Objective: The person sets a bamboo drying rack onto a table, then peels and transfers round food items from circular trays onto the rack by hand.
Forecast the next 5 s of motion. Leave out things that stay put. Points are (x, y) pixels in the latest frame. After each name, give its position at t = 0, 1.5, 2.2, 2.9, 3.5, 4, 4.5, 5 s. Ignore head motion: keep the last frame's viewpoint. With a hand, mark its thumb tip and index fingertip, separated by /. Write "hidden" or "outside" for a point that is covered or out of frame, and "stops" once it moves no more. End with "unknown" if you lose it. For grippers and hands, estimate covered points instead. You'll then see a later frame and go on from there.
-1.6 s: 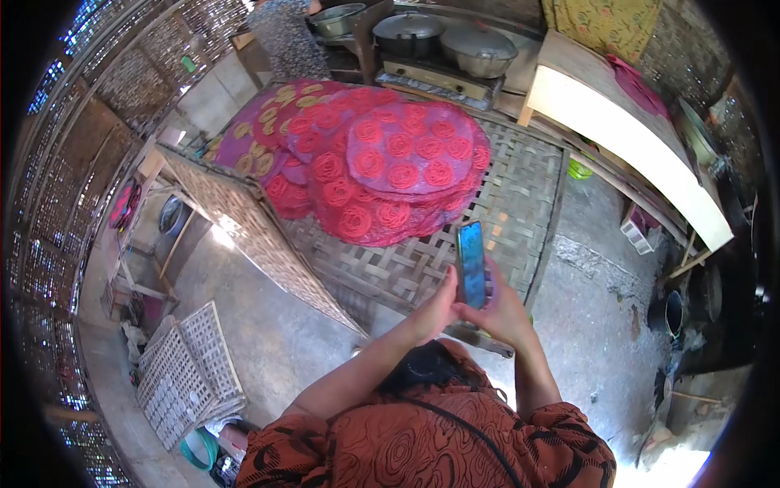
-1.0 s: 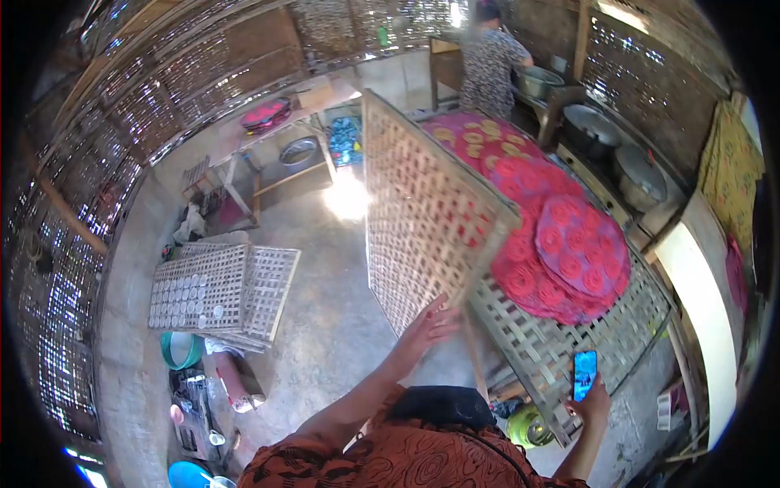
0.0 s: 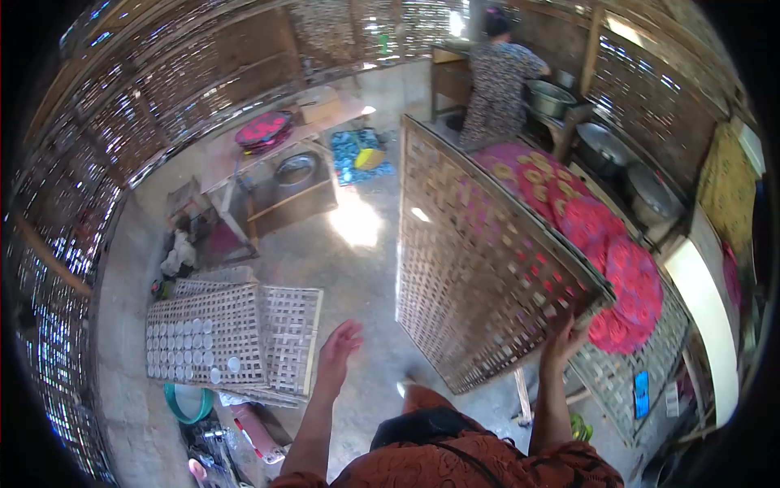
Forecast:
woven bamboo drying rack: (481, 262) (350, 87) (387, 70) (394, 72) (395, 72) (386, 72) (385, 70) (383, 67)
cardboard box: (319, 105) (319, 105) (319, 105) (319, 105) (319, 102) (325, 98) (327, 96) (335, 92)
left hand: (342, 335)/(347, 322) (281, 135)/(282, 133) (316, 108)/(314, 113) (325, 109)/(327, 114) (319, 113)/(321, 114) (314, 110)/(316, 110) (315, 109)/(317, 109) (321, 106)/(324, 105)
right hand: (572, 309)/(574, 303) (380, 56)/(390, 57) (411, 58)/(422, 58) (405, 75)/(411, 75) (400, 76)/(409, 77) (395, 67)/(405, 65) (392, 68)/(399, 66) (386, 66)/(396, 67)

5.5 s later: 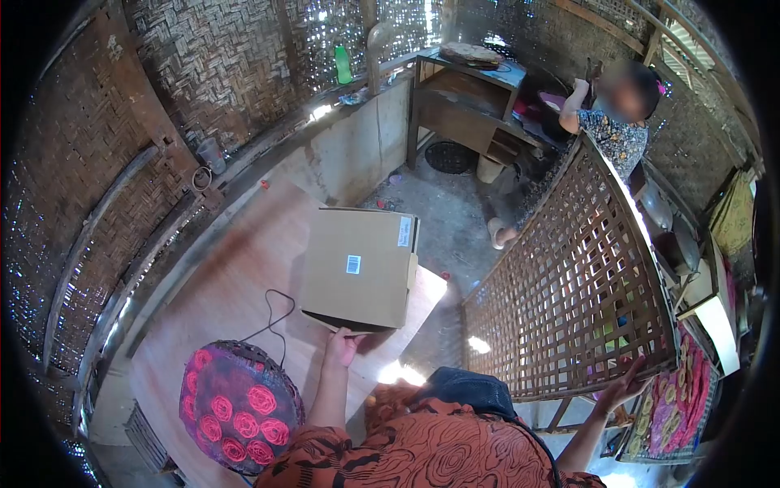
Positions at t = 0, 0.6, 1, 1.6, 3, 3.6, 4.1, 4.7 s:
woven bamboo drying rack: (576, 287) (578, 285) (573, 290) (569, 297) (559, 358) (518, 376) (520, 388) (515, 392)
cardboard box: (358, 268) (360, 275) (348, 282) (335, 286) (317, 352) stops
round woven tray with loop handles: (241, 405) (241, 405) (241, 405) (241, 405) (241, 405) (241, 405) (232, 430) outside
round translucent mesh liner: (244, 410) (244, 410) (244, 410) (244, 410) (244, 410) (244, 410) (238, 429) outside
pink swirl cracker: (221, 407) (221, 407) (221, 407) (221, 407) (221, 407) (221, 407) (217, 421) (206, 487)
pink swirl cracker: (245, 425) (245, 425) (245, 425) (245, 425) (245, 425) (245, 425) (239, 446) outside
pink swirl cracker: (261, 400) (261, 400) (261, 400) (261, 400) (261, 400) (261, 400) (254, 426) outside
pink swirl cracker: (210, 428) (210, 428) (210, 428) (210, 428) (210, 428) (210, 428) (208, 439) outside
pink swirl cracker: (233, 450) (233, 450) (233, 450) (233, 450) (233, 450) (233, 450) (229, 466) outside
pink swirl cracker: (260, 453) (260, 453) (260, 453) (260, 453) (260, 453) (260, 453) (253, 477) outside
pink swirl cracker: (275, 432) (275, 432) (275, 432) (275, 432) (275, 432) (275, 432) (267, 462) outside
left hand: (348, 328)/(350, 319) (351, 333)/(353, 323) (345, 337)/(344, 326) (341, 328)/(341, 321) (284, 478)/(284, 477) outside outside unknown
right hand: (642, 360)/(652, 356) (642, 356)/(651, 350) (639, 365)/(645, 359) (635, 378)/(641, 369) (634, 400)/(637, 388) (607, 441)/(614, 430) (600, 447)/(609, 437) (598, 453)/(605, 443)

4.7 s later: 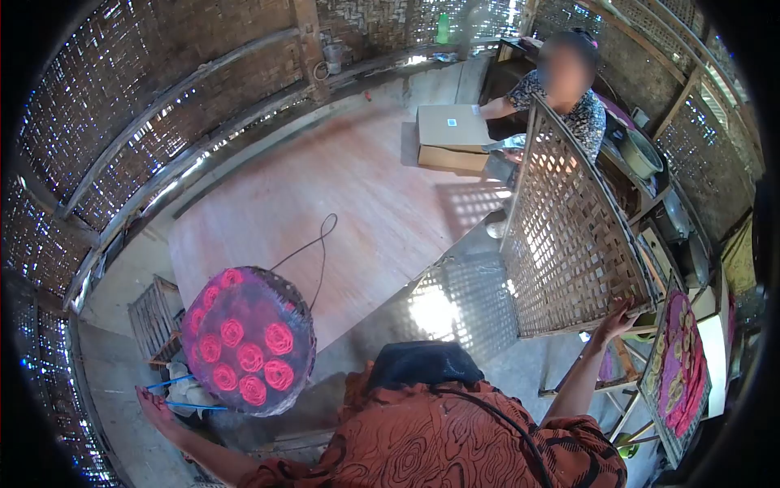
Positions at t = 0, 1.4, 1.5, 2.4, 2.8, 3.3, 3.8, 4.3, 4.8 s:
woven bamboo drying rack: (564, 234) (582, 265) (583, 271) (536, 309) (527, 289) (522, 249) (389, 137) (355, 134) (348, 156)
round translucent mesh liner: (251, 345) (237, 360) stops
pink swirl cracker: (232, 332) (222, 345) stops
pink swirl cracker: (250, 356) (239, 372) stops
pink swirl cracker: (279, 339) (266, 356) stops
pink swirl cracker: (252, 389) (241, 404) stops
pink swirl cracker: (278, 375) (265, 390) stops
left hand: (136, 386)/(144, 385) (160, 412)/(164, 410) (140, 402)/(143, 399) (485, 297)/(469, 270) (493, 267)/(469, 244) (483, 223)/(460, 208) (265, 150)/(256, 154) (212, 195)/(218, 201) (222, 185)/(222, 201)
right hand: (629, 301)/(633, 298) (657, 330)/(658, 327) (664, 341)/(666, 336) (652, 347)/(665, 337) (628, 340)/(629, 336) (626, 247)/(618, 243) (521, 41)/(522, 58) (316, 28)/(339, 33) (313, 63)/(322, 58)

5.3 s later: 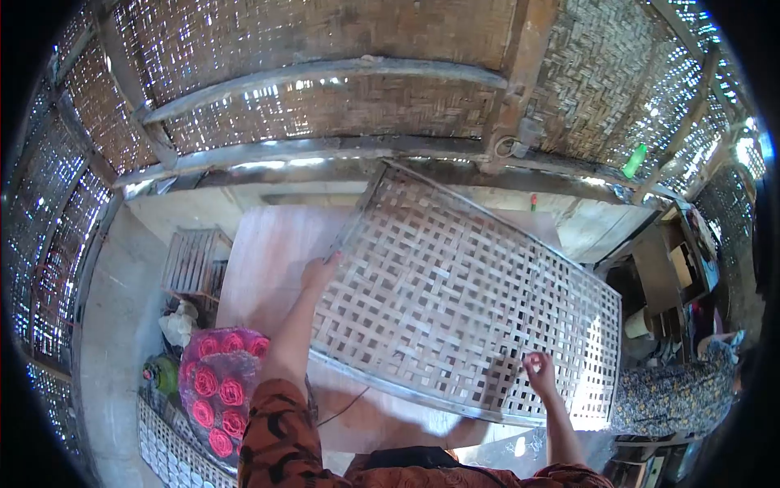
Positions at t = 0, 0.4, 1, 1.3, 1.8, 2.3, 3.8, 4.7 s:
woven bamboo drying rack: (469, 305) (465, 316) (458, 318) stops
pink swirl cracker: (232, 392) (232, 392) (232, 392) (232, 392) (227, 395) (221, 394) (301, 340) (301, 340)
pink swirl cracker: (234, 423) (234, 423) (234, 423) (234, 423) (235, 423) (234, 423) (323, 351) (313, 355)
pink swirl cracker: (269, 435) (269, 435) (269, 435) (269, 435) (269, 435) (269, 435) (268, 436) (341, 358)
left hand: (339, 256)/(326, 267) (338, 260)/(330, 266) (173, 394)/(167, 384) (210, 435)/(204, 428) (223, 426)/(215, 420) (223, 423)/(216, 419) (260, 438)/(252, 432) (200, 387)/(190, 377)
right hand: (526, 363)/(531, 358) (465, 402)/(473, 389) (390, 378)/(390, 371) (235, 406)/(232, 399) (224, 397)/(224, 391) (223, 401)/(218, 394) (331, 348)/(327, 338) (347, 356)/(345, 350)

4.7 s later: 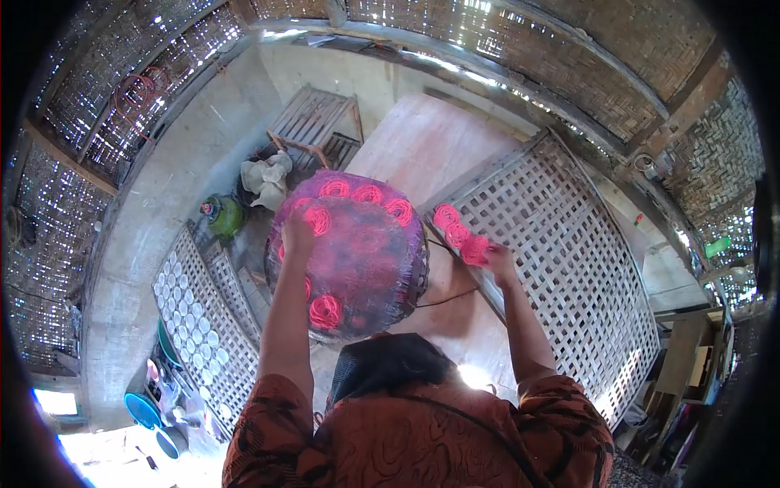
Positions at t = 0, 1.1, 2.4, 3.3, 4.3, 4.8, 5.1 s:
round translucent mesh liner: (345, 265) (345, 265) (345, 265) (345, 265) (340, 258) (319, 269) (368, 167)
pink swirl cracker: (316, 221) (489, 274) stops
pink swirl cracker: (284, 251) (291, 252) (462, 203) stops
pink swirl cracker: (301, 288) (301, 288) (392, 277) (474, 225) stops
pink swirl cracker: (324, 312) (324, 312) (324, 312) (344, 294) (492, 243) stops
left hand: (309, 223)/(301, 210) (281, 250)/(278, 247) (367, 291)/(368, 279) (350, 296)/(343, 291) (288, 267)/(277, 255) (258, 271)/(249, 263) (287, 273)/(279, 259)
right hand: (483, 251)/(481, 245) (502, 273)/(506, 262) (395, 262)/(385, 275) (402, 281)/(392, 281) (427, 241)/(430, 237) (331, 263)/(336, 259) (428, 125)/(434, 125)

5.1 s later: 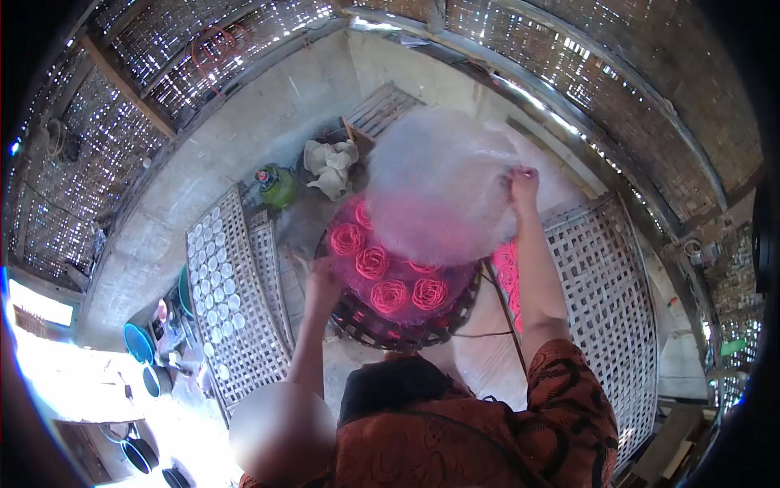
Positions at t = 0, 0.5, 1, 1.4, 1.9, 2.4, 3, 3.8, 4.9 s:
round translucent mesh liner: (441, 185) (489, 185) stops
pink swirl cracker: (461, 240) (461, 240) (468, 234) (548, 237) (541, 239) stops
pink swirl cracker: (373, 262) (375, 257) (379, 265) (409, 249) (540, 268) stops
pink swirl cracker: (436, 217) (436, 217) (436, 217) (436, 217) (436, 217) (438, 218) (497, 229) (569, 244) (558, 232)
pink swirl cracker: (428, 257) (428, 257) (428, 257) (428, 257) (428, 257) (428, 257) (428, 257) (439, 258) (562, 255)
left hand: (340, 273)/(335, 257) (373, 262)/(368, 245) (378, 260)/(373, 252) (408, 244)/(409, 236) (494, 253)/(497, 234) (434, 218)/(433, 210) (430, 253)/(433, 237) (441, 256)/(439, 249) (409, 202)/(402, 193)
right hand: (514, 165)/(519, 166) (467, 224)/(478, 213) (479, 233)/(481, 233) (560, 235)/(558, 232) (546, 264)/(543, 258) (555, 261)/(559, 250) (561, 266)/(561, 262) (578, 240)/(568, 244) (569, 261)/(574, 248)

